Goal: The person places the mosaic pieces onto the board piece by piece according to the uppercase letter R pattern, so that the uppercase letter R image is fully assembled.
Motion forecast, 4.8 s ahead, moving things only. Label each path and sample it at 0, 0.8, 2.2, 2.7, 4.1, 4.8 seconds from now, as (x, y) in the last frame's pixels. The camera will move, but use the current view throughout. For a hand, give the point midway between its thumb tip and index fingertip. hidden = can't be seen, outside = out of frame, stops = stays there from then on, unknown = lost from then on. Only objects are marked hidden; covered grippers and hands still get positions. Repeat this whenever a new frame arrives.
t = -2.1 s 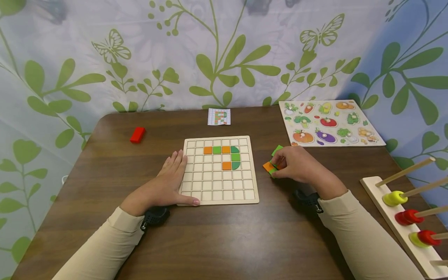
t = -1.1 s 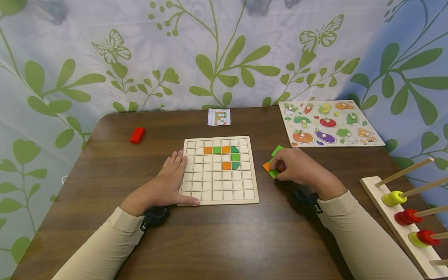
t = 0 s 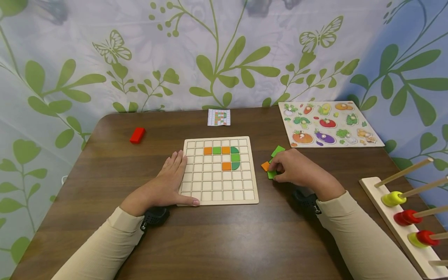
light green square tile: (272, 174) (269, 172) (223, 162) (217, 166) stops
right hand: (276, 177) (274, 174) (225, 165) (219, 168) (236, 163) (264, 160)

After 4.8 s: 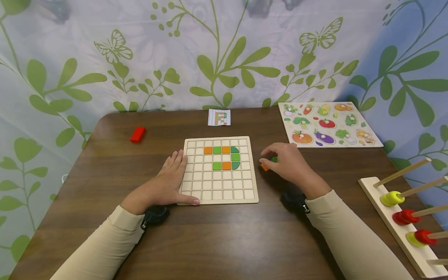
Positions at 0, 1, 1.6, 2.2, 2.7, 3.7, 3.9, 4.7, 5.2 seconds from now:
light green square tile: (274, 160) (274, 160) (274, 160) (274, 160) (273, 163) (273, 162) (272, 160) (261, 159) (241, 158)
right hand: (264, 159) (285, 154) (280, 159) (278, 164) (277, 165) (275, 164) (275, 162) (262, 162) (244, 159)

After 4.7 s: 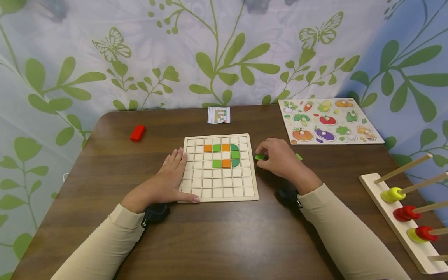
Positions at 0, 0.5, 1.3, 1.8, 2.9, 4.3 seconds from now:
light green square tile: (260, 157) (240, 155) (213, 156) (207, 156) stops
right hand: (261, 159) (243, 157) (217, 156) (209, 158) (245, 148) (267, 165)

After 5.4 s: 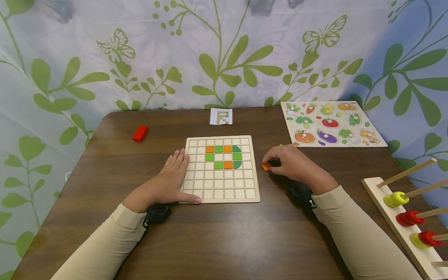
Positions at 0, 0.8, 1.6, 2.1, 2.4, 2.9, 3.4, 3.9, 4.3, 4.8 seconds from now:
orange square tile: (266, 166) (265, 165) (249, 163) (223, 164) (214, 165) (209, 165) stops
right hand: (270, 168) (269, 168) (252, 165) (226, 166) (217, 167) (212, 168) (212, 170) (216, 169) (232, 167) (255, 161)

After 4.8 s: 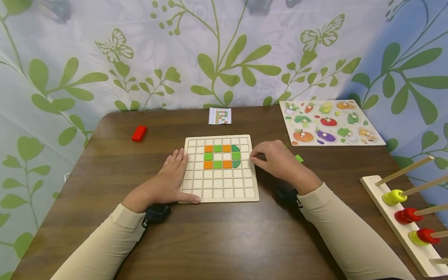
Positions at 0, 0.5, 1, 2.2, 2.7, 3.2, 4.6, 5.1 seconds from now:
right hand: (254, 160) (267, 158) (272, 156) (280, 156) (278, 155) stops

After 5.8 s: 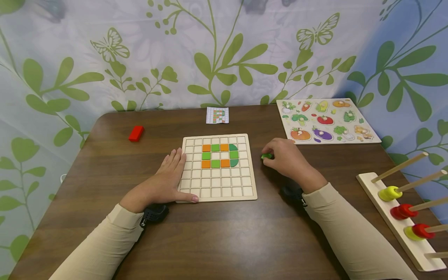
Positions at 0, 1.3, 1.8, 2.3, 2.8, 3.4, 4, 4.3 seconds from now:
light green square tile: (267, 156) (232, 164) (217, 169) (207, 173) stops
right hand: (267, 157) (232, 167) (217, 173) (208, 175) stops

